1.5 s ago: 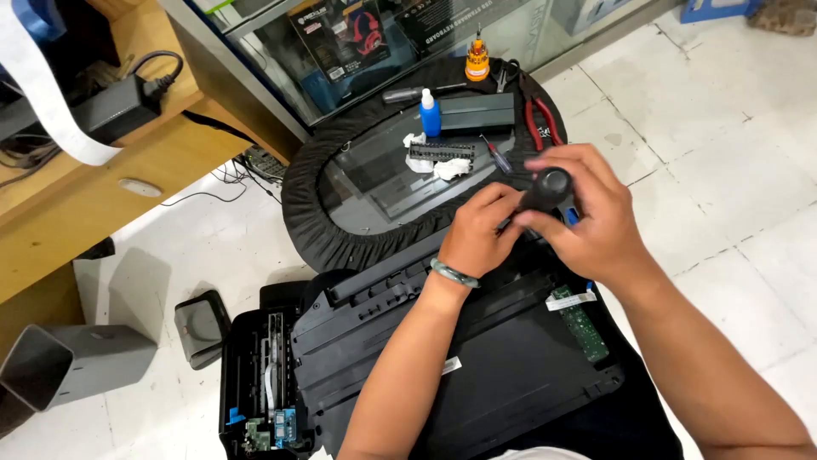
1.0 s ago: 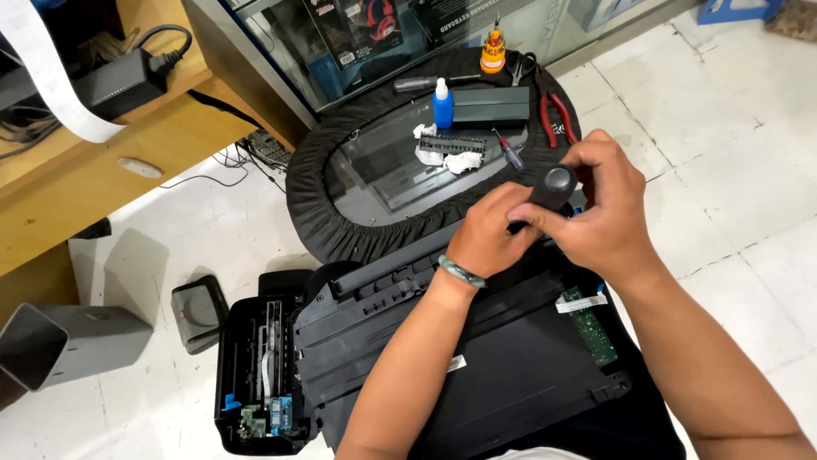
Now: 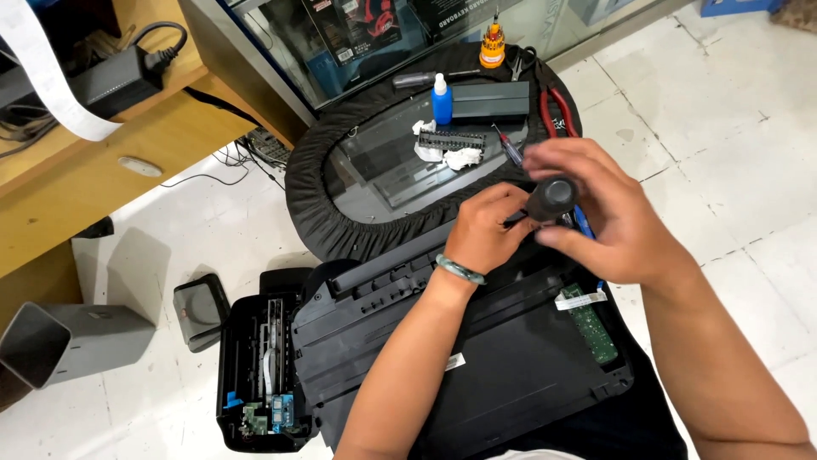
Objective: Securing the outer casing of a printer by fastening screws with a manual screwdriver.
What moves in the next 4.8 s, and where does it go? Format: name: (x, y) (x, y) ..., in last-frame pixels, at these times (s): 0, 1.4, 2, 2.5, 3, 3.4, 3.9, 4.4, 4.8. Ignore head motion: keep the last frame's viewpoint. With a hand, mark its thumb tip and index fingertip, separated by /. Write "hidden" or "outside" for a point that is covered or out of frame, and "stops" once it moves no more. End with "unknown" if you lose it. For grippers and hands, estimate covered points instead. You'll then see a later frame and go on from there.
large black-handled screwdriver: (545, 203) (553, 195) (547, 183) (546, 190) (550, 191) (541, 193) (532, 198) (541, 194) (543, 204)
left hand: (537, 214)/(534, 207) (543, 220)/(540, 200) (545, 215)/(537, 205) (537, 217)/(534, 206) (536, 216)/(537, 207) (536, 217)/(528, 210) (524, 223)/(517, 220) (526, 216)/(525, 218) (530, 218)/(530, 216)
right hand: (542, 232)/(535, 157) (552, 209)/(580, 162) (554, 199)/(518, 178) (534, 210)/(524, 179) (538, 204)/(535, 173) (533, 206)/(528, 165) (539, 209)/(525, 170) (534, 208)/(541, 162) (550, 216)/(524, 181)

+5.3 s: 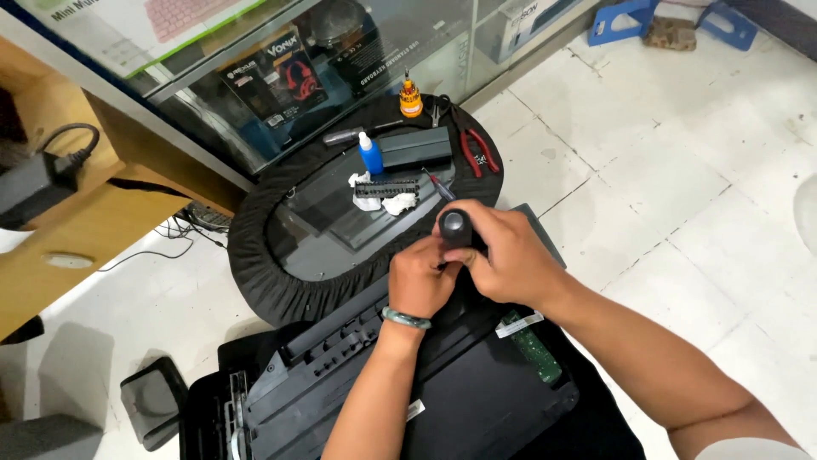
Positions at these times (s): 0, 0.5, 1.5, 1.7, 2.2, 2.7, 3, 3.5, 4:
large black-handled screwdriver: (454, 230) (462, 240) (463, 230) (465, 229) (462, 233) (472, 233) (467, 230) (472, 231) (474, 231)
left hand: (456, 254)/(458, 258) (460, 256)/(452, 266) (460, 250)/(461, 242) (470, 244)/(469, 245) (464, 252)/(454, 273) (469, 250)/(471, 258) (469, 247)/(472, 249) (473, 249)/(466, 250) (467, 256)/(466, 256)
right hand: (437, 253)/(436, 218) (461, 263)/(427, 236) (446, 249)/(458, 216) (451, 266)/(439, 209) (456, 245)/(447, 213) (464, 256)/(444, 219) (463, 246)/(439, 221) (465, 246)/(453, 215) (459, 247)/(454, 212)

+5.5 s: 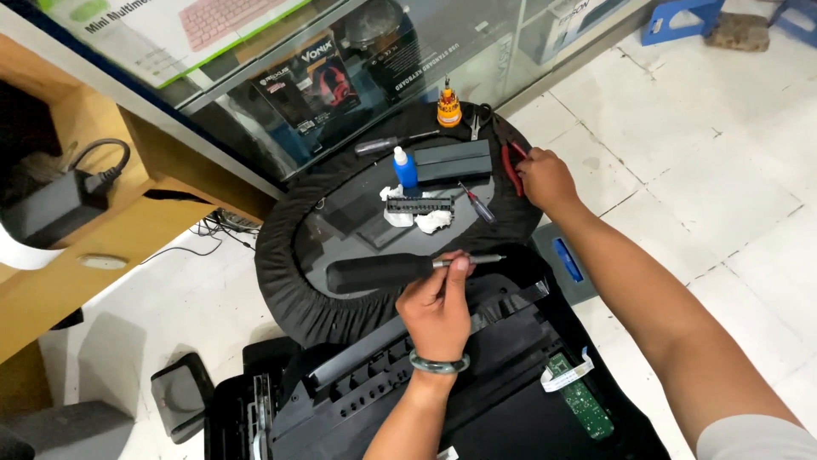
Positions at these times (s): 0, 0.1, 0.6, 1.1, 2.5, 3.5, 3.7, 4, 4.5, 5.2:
large black-handled screwdriver: (398, 270) (398, 268) (385, 271) (229, 396) outside outside (106, 450) (142, 440) (184, 438) (175, 458)
small silver screw: hidden hidden hidden (423, 315) (249, 459) (247, 451) hidden hidden hidden hidden
left hand: (459, 256)/(463, 249) (461, 256)/(464, 251) (446, 256)/(451, 256) (320, 368)/(326, 348) outside outside outside outside/(192, 455) outside/(223, 451) outside/(210, 455)
right hand: (521, 173)/(520, 171) (519, 173)/(518, 173) (517, 180)/(519, 176) (429, 318)/(426, 317) outside (251, 453)/(249, 449) (256, 443)/(254, 439) (247, 456)/(249, 445) outside/(262, 449) (245, 458)/(258, 453)

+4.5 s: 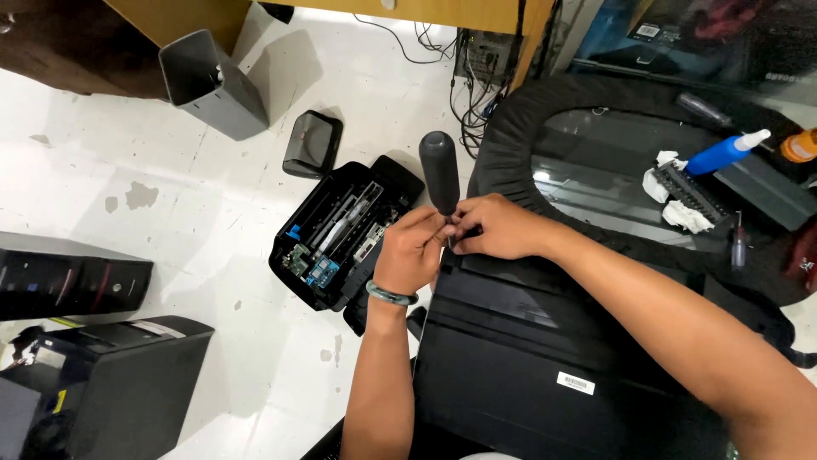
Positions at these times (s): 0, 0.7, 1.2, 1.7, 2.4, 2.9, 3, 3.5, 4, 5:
large black-handled screwdriver: (442, 184) (435, 192) (444, 200) (450, 201) (460, 241) (465, 240) (466, 236) (474, 227) (471, 236) (488, 231)
left hand: (451, 224)/(453, 220) (449, 223)/(457, 214) (445, 229)/(454, 220) (458, 230)/(464, 221) (451, 245)/(464, 248) (456, 247)/(469, 242) (454, 247)/(468, 243) (461, 247)/(467, 245) (475, 260)/(474, 245) (470, 247)/(470, 232)
right hand: (452, 248)/(457, 244) (455, 239)/(458, 244) (453, 240)/(456, 247) (483, 207)/(447, 187) (466, 245)/(443, 231) (470, 248)/(452, 230) (459, 255)/(459, 222) (443, 230)/(495, 222) (474, 255)/(453, 222) (465, 241)/(501, 220)

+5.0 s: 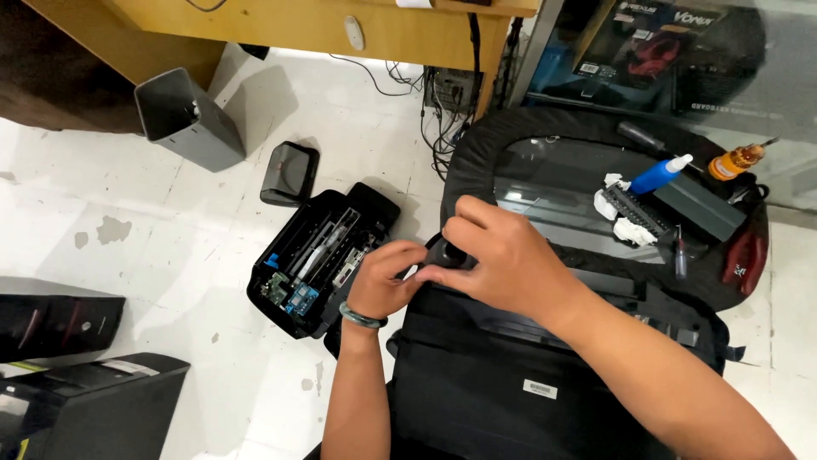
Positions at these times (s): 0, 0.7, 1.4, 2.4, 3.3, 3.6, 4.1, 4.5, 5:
large black-handled screwdriver: (447, 254) (429, 256) (427, 273) (440, 268) (433, 254) (431, 257) (429, 257) (428, 264) (427, 277)
left hand: (434, 269)/(434, 255) (435, 266)/(436, 258) (434, 267)/(432, 260) (433, 263)/(441, 256) (441, 270)/(440, 258) (426, 265)/(434, 264) (429, 260)/(432, 262) (440, 265)/(444, 258) (440, 289)/(390, 229)
right hand: (424, 264)/(454, 245) (416, 277)/(429, 246) (419, 299)/(402, 252) (451, 275)/(424, 263) (422, 272)/(432, 234) (440, 251)/(419, 246) (438, 261)/(407, 244) (416, 282)/(430, 247) (445, 273)/(409, 269)

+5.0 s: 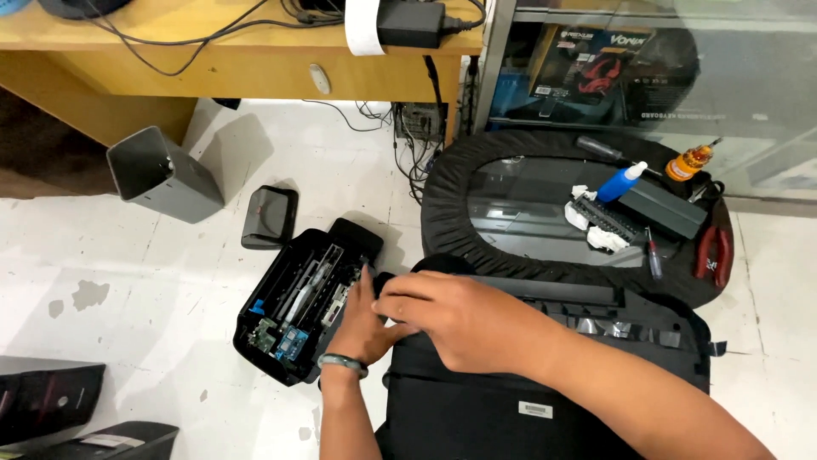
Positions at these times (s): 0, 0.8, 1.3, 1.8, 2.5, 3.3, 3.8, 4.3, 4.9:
large black-handled screwdriver: (397, 317) (615, 219) (580, 212) hidden hidden (576, 201) (570, 207) (561, 211) hidden
black printer casing with barcode label: (548, 383) (640, 367) (632, 360) (634, 352) (649, 357) (634, 354) (629, 360) stops
left hand: (421, 322)/(366, 266) (542, 260)/(512, 244) (538, 245)/(535, 229) (551, 247)/(555, 220) (557, 237)/(567, 223) (540, 234)/(539, 214) (525, 242)/(530, 222) (522, 245)/(533, 221) (530, 234)/(540, 215)
right hand: (414, 310)/(378, 310) (629, 230)/(613, 203) (620, 206)/(606, 206) (569, 218)/(566, 222) (580, 214)/(586, 230) (579, 214)/(560, 189) (562, 219)/(569, 199) (550, 220)/(562, 201) (553, 217)/(569, 241)

